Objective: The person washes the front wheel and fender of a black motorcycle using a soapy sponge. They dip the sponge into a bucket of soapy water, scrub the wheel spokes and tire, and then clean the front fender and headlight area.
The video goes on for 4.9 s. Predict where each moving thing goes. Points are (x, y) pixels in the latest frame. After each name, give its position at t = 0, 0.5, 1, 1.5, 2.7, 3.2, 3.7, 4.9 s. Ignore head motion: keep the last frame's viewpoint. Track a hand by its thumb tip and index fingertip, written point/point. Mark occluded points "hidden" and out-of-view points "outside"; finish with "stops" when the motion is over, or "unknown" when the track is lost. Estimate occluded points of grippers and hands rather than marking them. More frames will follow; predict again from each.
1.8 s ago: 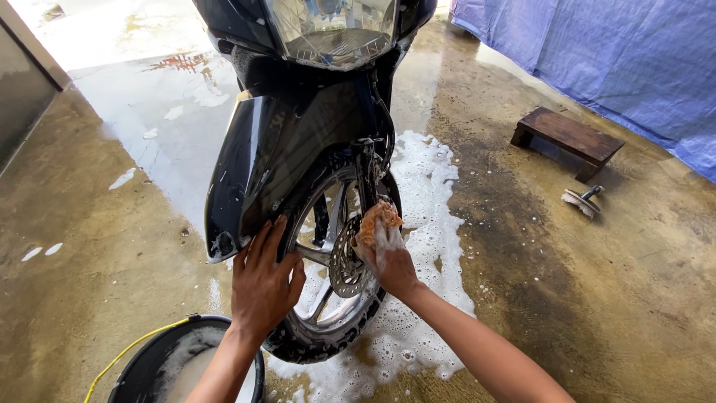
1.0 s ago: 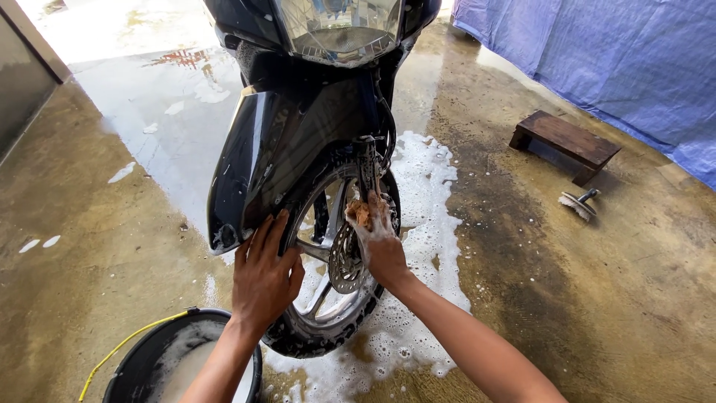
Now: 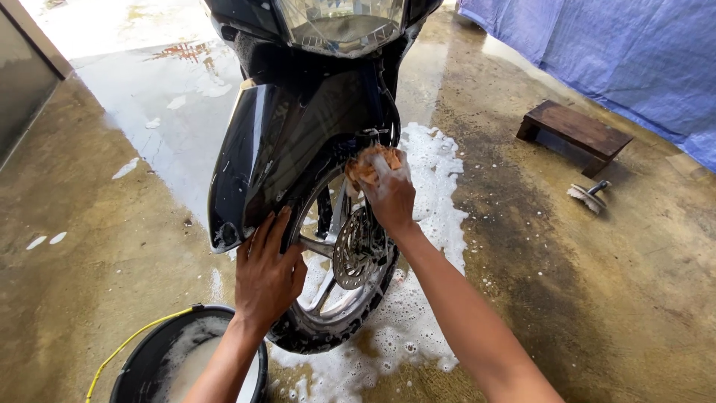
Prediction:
orange soapy sponge: (371, 166) (377, 234) (361, 204) (365, 174) (366, 198) (379, 195) (373, 208) (370, 221)
left hand: (295, 250)/(301, 247) (294, 251)/(300, 246) (294, 251)/(301, 246) (294, 251)/(301, 246) (296, 250)/(302, 245) (295, 251)/(302, 245) (296, 249)/(303, 244) (293, 254)/(282, 215)
right hand: (356, 174)/(367, 161) (365, 237)/(375, 233) (363, 205)/(368, 201) (356, 194)/(354, 172) (369, 214)/(364, 182) (383, 190)/(384, 178) (368, 230)/(371, 209) (368, 235)/(370, 207)

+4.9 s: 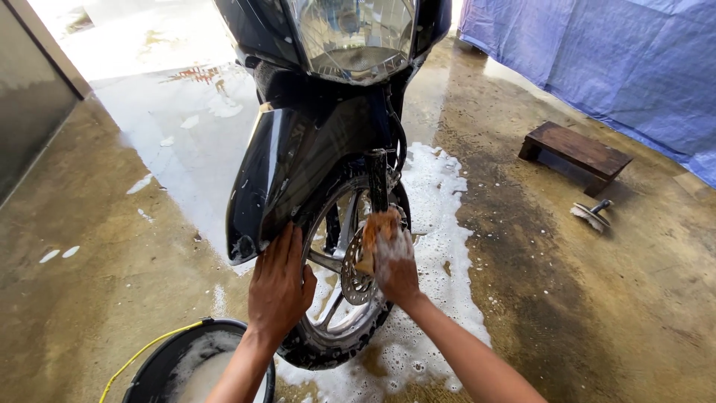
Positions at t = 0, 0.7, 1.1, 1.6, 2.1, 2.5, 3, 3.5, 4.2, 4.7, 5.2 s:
orange soapy sponge: (378, 235) (378, 253) (384, 249) (390, 233) (397, 203) (400, 209) (396, 218) (398, 226) (396, 226) (403, 245) (402, 214)
right hand: (376, 249)/(378, 221) (371, 268)/(371, 242) (375, 260)/(389, 231) (398, 238)/(396, 214) (398, 208)/(391, 206) (406, 215)/(401, 215) (401, 227)/(397, 216) (394, 223)/(390, 219) (393, 218)/(386, 205) (401, 260)/(404, 268) (403, 220)/(396, 213)

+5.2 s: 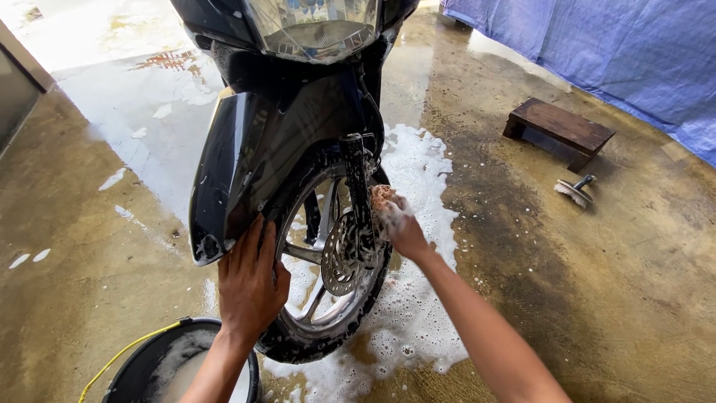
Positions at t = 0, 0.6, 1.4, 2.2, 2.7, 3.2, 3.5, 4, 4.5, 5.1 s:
orange soapy sponge: (383, 201) (387, 242) (387, 229) (388, 249) (368, 276) (393, 230) (391, 252) (416, 206) (404, 284) (391, 230)
right hand: (384, 207)/(377, 200) (383, 252)/(388, 257) (391, 232)/(387, 224) (391, 239)/(378, 234) (374, 278)/(372, 267) (398, 227)/(396, 224) (396, 244)/(397, 234) (416, 211)/(418, 197) (405, 282)/(403, 275) (384, 243)/(389, 232)

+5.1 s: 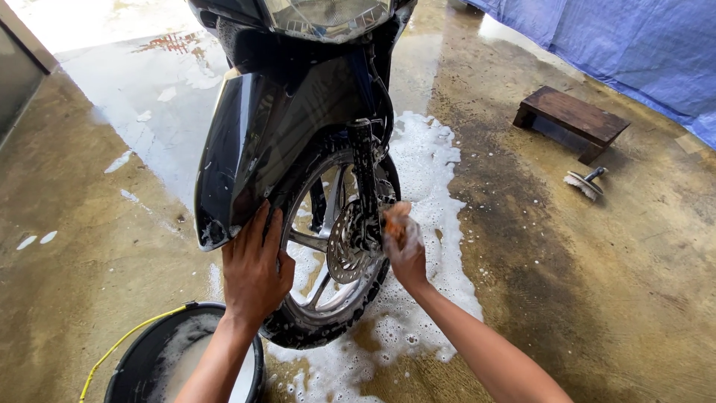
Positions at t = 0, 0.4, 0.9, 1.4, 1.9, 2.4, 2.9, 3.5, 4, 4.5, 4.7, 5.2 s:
orange soapy sponge: (396, 222) (402, 210) (398, 260) (401, 203) (401, 222) (402, 211) (393, 218) (385, 211) (381, 242) (352, 213) (350, 260) (363, 185)
right hand: (389, 235)/(395, 223) (403, 221)/(404, 204) (395, 264)/(395, 247) (400, 212)/(404, 196) (400, 226)/(401, 212) (401, 215)/(401, 199) (392, 218)/(396, 203) (385, 218)/(386, 196) (373, 251)/(376, 247) (329, 237)/(338, 207) (342, 286)/(345, 247) (346, 213)/(347, 178)

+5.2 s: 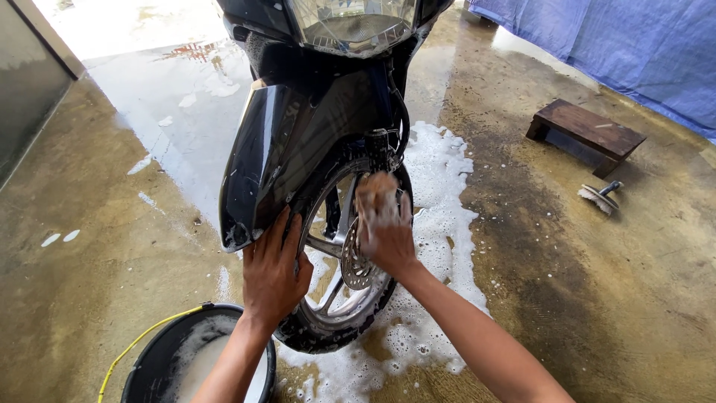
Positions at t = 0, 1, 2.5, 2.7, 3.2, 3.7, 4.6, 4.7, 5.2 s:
orange soapy sponge: (377, 191) (392, 244) (250, 346) (218, 340) (232, 321) (277, 351) (235, 363) (205, 361) (157, 338)
left hand: (300, 253)/(301, 215) (304, 261)/(301, 220) (176, 389)/(176, 386) (179, 389)/(179, 387) (178, 388)/(178, 386) (177, 388)/(177, 386) (169, 388)/(173, 388) (172, 384)/(175, 383) (158, 372)/(169, 360)
right hand: (361, 218)/(362, 184) (386, 263)/(385, 245) (243, 329)/(251, 324) (231, 341)/(237, 335) (233, 326)/(235, 324) (281, 361)/(284, 354) (239, 346)/(244, 339) (200, 351)/(208, 349) (167, 308)/(157, 302)

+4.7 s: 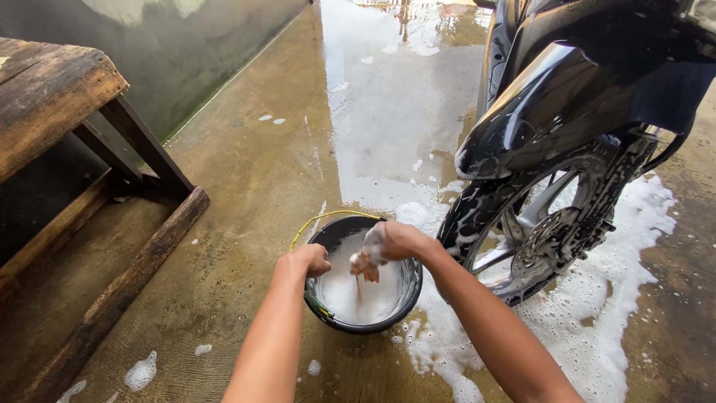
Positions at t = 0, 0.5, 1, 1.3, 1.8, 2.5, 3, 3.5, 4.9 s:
orange soapy sponge: (365, 264) (378, 224) (630, 117) (634, 97) (542, 109) (533, 109) (606, 79) (550, 142) (704, 98)
left hand: (325, 267)/(322, 268) (329, 252)/(333, 248) (458, 137)/(460, 115) (557, 136)/(551, 105) (534, 150)/(513, 112) (485, 122)/(482, 103) (517, 140)/(502, 114) (510, 145)/(501, 118) (538, 145)/(516, 122)
right hand: (367, 254)/(369, 257) (399, 206)/(387, 197) (669, 84)/(675, 60) (590, 106)/(599, 90) (508, 120)/(516, 103) (511, 130)/(511, 135) (556, 92)/(564, 100) (519, 162)/(511, 147) (665, 107)/(715, 73)

